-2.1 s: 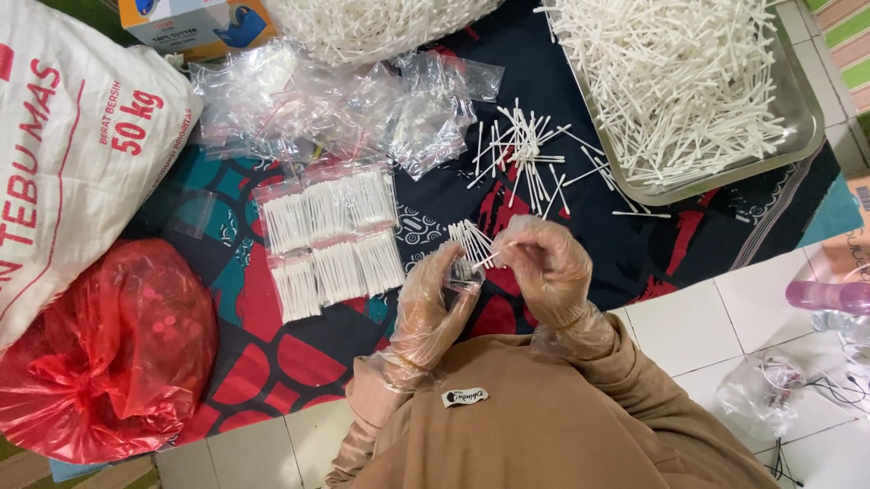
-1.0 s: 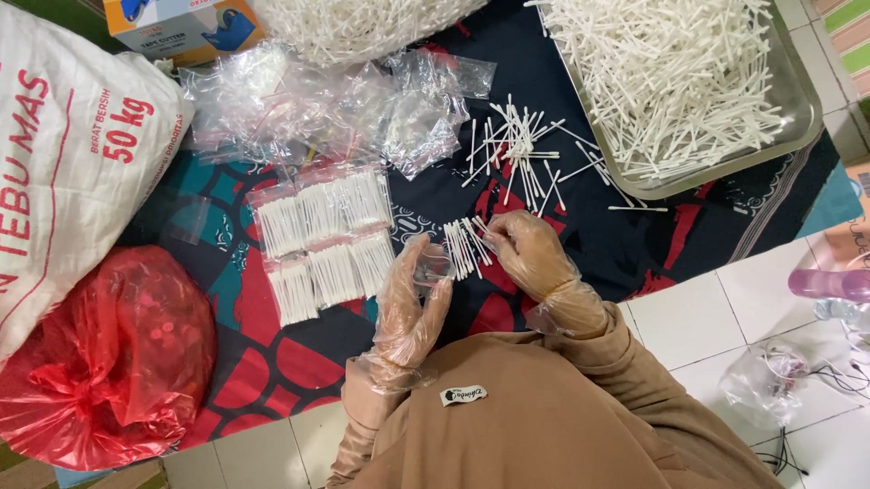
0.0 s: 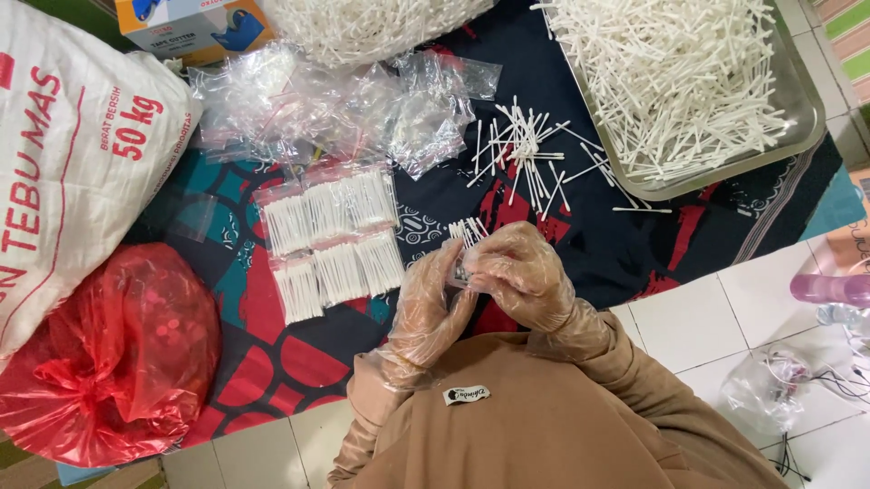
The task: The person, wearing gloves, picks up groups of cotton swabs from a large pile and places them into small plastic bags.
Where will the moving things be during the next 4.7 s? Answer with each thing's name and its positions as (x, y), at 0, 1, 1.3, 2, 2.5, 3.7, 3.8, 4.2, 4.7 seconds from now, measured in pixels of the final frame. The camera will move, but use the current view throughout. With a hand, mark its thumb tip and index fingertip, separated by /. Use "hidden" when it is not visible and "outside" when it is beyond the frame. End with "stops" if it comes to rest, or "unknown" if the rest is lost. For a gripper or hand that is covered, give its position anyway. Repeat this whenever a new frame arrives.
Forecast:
small clear zip bag: (459, 269) (453, 268) (462, 269) (455, 272) (453, 270) (438, 269) (438, 270) (449, 269) (465, 273)
white cotton swab: hidden (496, 222) (514, 243) hidden hidden hidden hidden hidden hidden
white cotton swab: hidden hidden hidden hidden hidden (473, 226) (477, 224) (496, 215) hidden
left hand: (475, 284)/(460, 242) (458, 282)/(445, 238) (468, 284)/(454, 238) (460, 287)/(447, 246) (459, 285)/(445, 242) (452, 284)/(436, 238) (452, 283)/(437, 239) (460, 285)/(443, 239) (479, 286)/(467, 245)
right hand: (470, 278)/(469, 268) (500, 237)/(495, 217) (514, 237)/(523, 221) (476, 255)/(483, 242) (496, 241)/(486, 213) (479, 237)/(486, 233) (481, 235)/(489, 232) (502, 229)/(492, 197) (476, 274)/(474, 271)

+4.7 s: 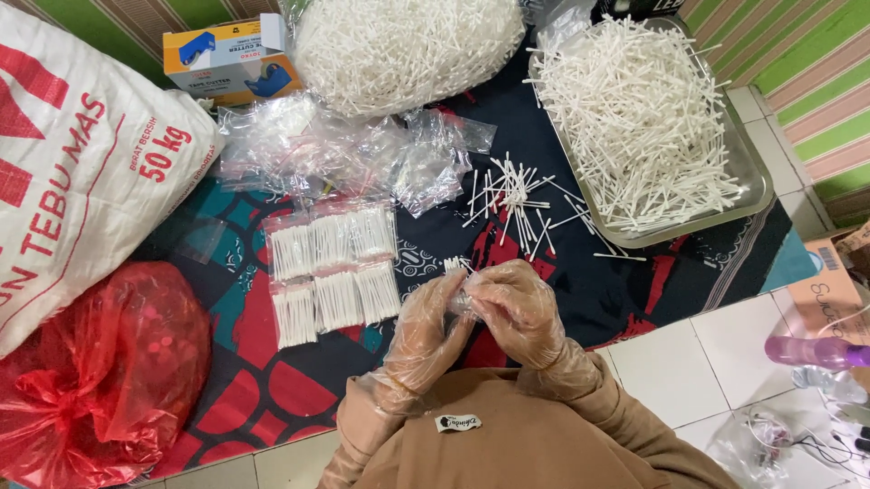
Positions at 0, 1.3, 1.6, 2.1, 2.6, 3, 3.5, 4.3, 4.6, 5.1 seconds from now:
small clear zip bag: (461, 299) (458, 300) (460, 300) (436, 298) (435, 299) (447, 299) (452, 302) (441, 298) (446, 297) (458, 303)
left hand: (472, 313)/(464, 272) (465, 316)/(457, 271) (461, 322)/(457, 275) (446, 310)/(435, 269) (446, 311)/(436, 270) (454, 317)/(447, 272) (453, 322)/(447, 276) (449, 312)/(439, 273) (453, 311)/(444, 273) (469, 320)/(463, 279)
right hand: (471, 299)/(469, 295) (498, 274)/(509, 262) (475, 301)/(472, 290) (464, 284)/(470, 277) (476, 279)/(476, 276) (501, 276)/(513, 257) (484, 287)/(480, 274) (473, 277)/(478, 283) (487, 270)/(488, 243) (468, 313)/(468, 307)

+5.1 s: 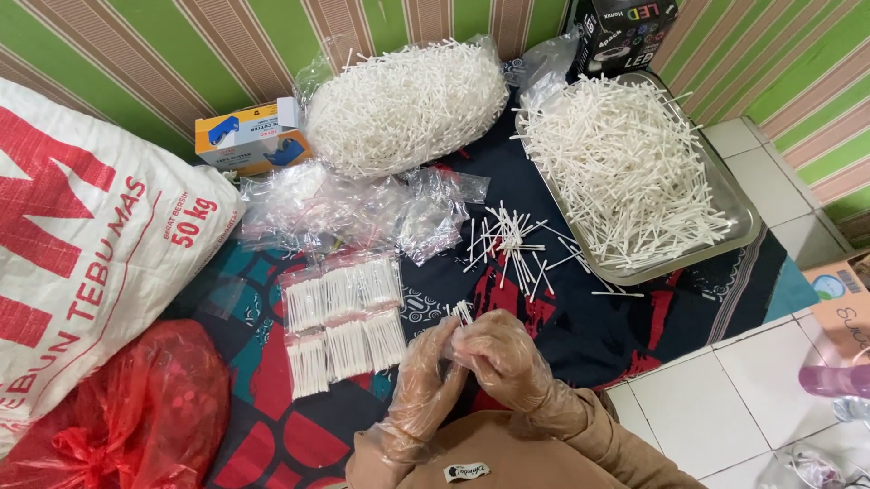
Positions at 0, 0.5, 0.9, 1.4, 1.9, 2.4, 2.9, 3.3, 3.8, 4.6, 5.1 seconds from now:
white cotton swab: hidden hidden hidden hidden hidden hidden (483, 305) (465, 349) hidden hidden hidden
left hand: (466, 362)/(457, 322) (451, 353)/(438, 317) (452, 355)/(442, 319) (455, 353)/(446, 314) (464, 360)/(452, 321) (446, 354)/(436, 319) (449, 358)/(440, 320) (463, 362)/(454, 324) (455, 360)/(441, 322) stops
right hand: (463, 355)/(461, 349) (466, 328)/(472, 309) (467, 325)/(473, 326) (484, 315)/(479, 291) (460, 352)/(459, 347) (468, 325)/(469, 315) (487, 321)/(484, 288) (476, 345)/(480, 335) (471, 322)/(469, 309) (494, 318)/(496, 305) (456, 349)/(458, 337)

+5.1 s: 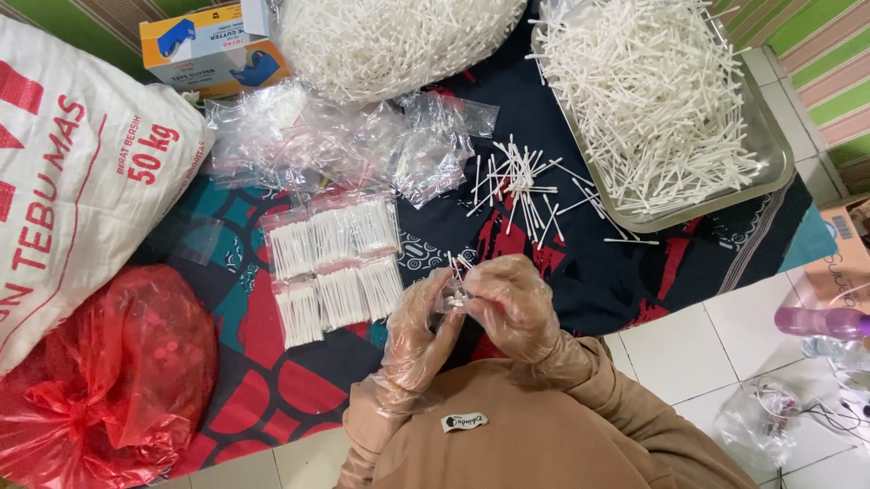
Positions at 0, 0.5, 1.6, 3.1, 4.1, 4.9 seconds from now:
small clear zip bag: (453, 297) (437, 297) (457, 300) (459, 301) (434, 294) (459, 296)
left hand: (461, 309)/(451, 273) (448, 309)/(432, 272) (469, 311)/(457, 276) (470, 310)/(457, 275) (445, 301)/(427, 268) (469, 308)/(455, 271)
right hand: (465, 301)/(466, 287) (476, 274)/(483, 271) (467, 302)/(464, 293) (478, 289)/(476, 288) (454, 265)/(465, 263) (490, 285)/(494, 276)

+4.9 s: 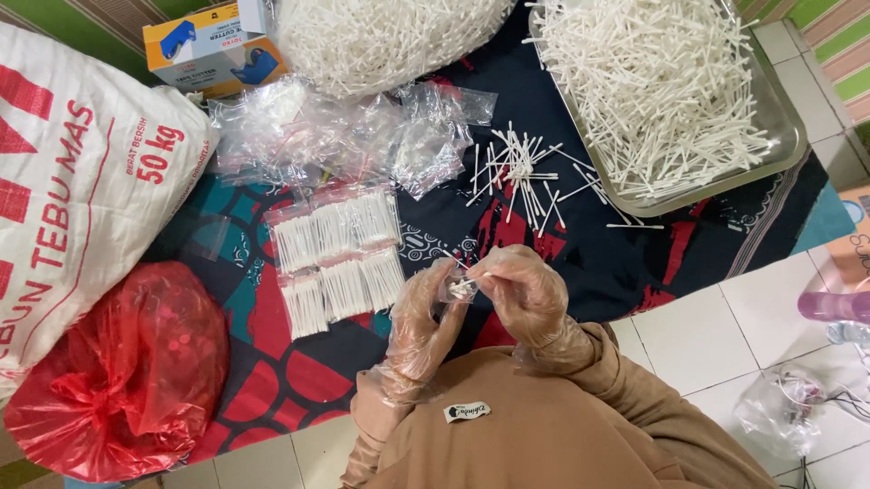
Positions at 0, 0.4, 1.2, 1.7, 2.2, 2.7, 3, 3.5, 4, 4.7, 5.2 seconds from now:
small clear zip bag: (457, 287) (453, 288) (430, 288) (443, 289) (458, 292) (445, 298) (457, 270) (466, 267) (470, 261) (485, 282) (473, 276)
white cotton swab: (455, 259) (455, 259) (452, 260) (492, 259) hidden hidden hidden hidden hidden hidden hidden
left hand: (467, 299)/(452, 262) (466, 299)/(453, 262) (443, 294)/(426, 262) (457, 298)/(440, 261) (473, 299)/(458, 270) (462, 308)/(467, 275) (490, 294)/(462, 257) (474, 287)/(469, 285) (474, 282)/(474, 278) (484, 298)/(487, 283) (470, 291)/(473, 289)
right hand: (485, 276)/(489, 266) (479, 269)/(485, 260) (458, 268)/(469, 264) (498, 250)/(505, 229) (460, 289)/(461, 285) (468, 313)/(450, 271) (464, 286)/(472, 271) (477, 288)/(475, 282) (472, 280)/(482, 282) (489, 296)/(492, 284) (478, 290)/(482, 284)

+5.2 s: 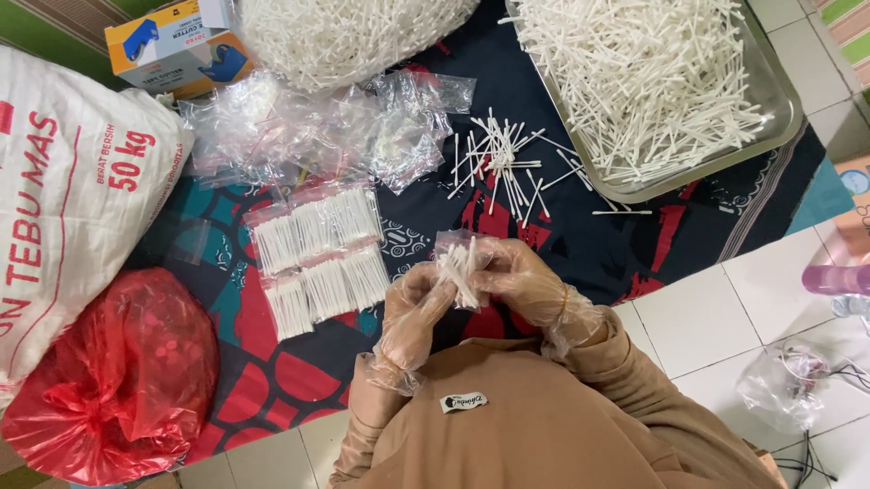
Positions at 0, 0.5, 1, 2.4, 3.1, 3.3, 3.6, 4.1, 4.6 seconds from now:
small clear zip bag: (459, 269) (460, 265) (451, 251) (455, 270) (462, 281) (465, 282) (475, 287) (461, 283) (449, 268)
left hand: (457, 284)/(460, 282) (458, 278)/(457, 275) (460, 262)/(456, 260) (480, 285)/(481, 283) (453, 278)/(468, 277) (457, 279)/(472, 282) (469, 285)/(480, 293) (468, 285)/(487, 281) (468, 272)/(469, 266)
right hand: (465, 283)/(469, 276) (443, 290)/(453, 263) (449, 256)/(462, 262) (467, 266)/(476, 235) (476, 267)/(476, 263) (479, 273)/(485, 270) (482, 270)/(473, 267) (480, 277)/(478, 271) (512, 209)/(493, 196)

